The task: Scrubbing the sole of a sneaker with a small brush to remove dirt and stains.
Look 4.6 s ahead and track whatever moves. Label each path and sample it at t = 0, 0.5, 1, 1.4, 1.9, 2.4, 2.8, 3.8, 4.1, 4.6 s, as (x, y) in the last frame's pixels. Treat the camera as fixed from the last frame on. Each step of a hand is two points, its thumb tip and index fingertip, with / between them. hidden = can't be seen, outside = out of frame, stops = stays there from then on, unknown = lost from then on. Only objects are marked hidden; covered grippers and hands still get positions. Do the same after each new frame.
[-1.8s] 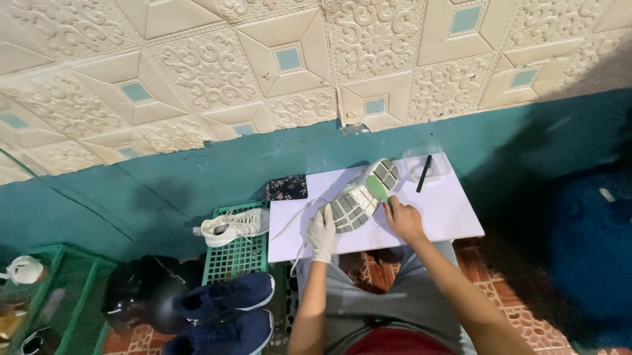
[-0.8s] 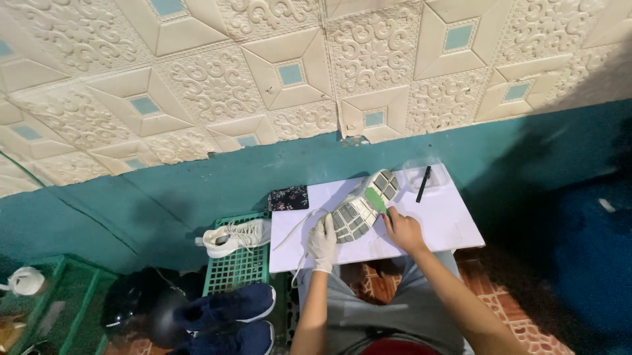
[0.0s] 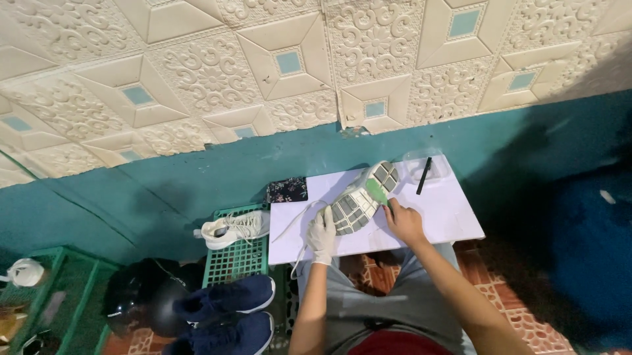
white sneaker with gray tread: (360, 198) (361, 198) (360, 198) (360, 199) (360, 200) (360, 199) (360, 199) (361, 197) (362, 190) (357, 175)
left hand: (328, 208)/(327, 213) (327, 209)/(327, 212) (327, 210)/(327, 214) (327, 209)/(327, 214) (327, 211)/(326, 214) (328, 211)/(327, 214) (328, 210)/(327, 214) (331, 209)/(316, 198) (360, 222)/(337, 191) (358, 209)/(319, 178)

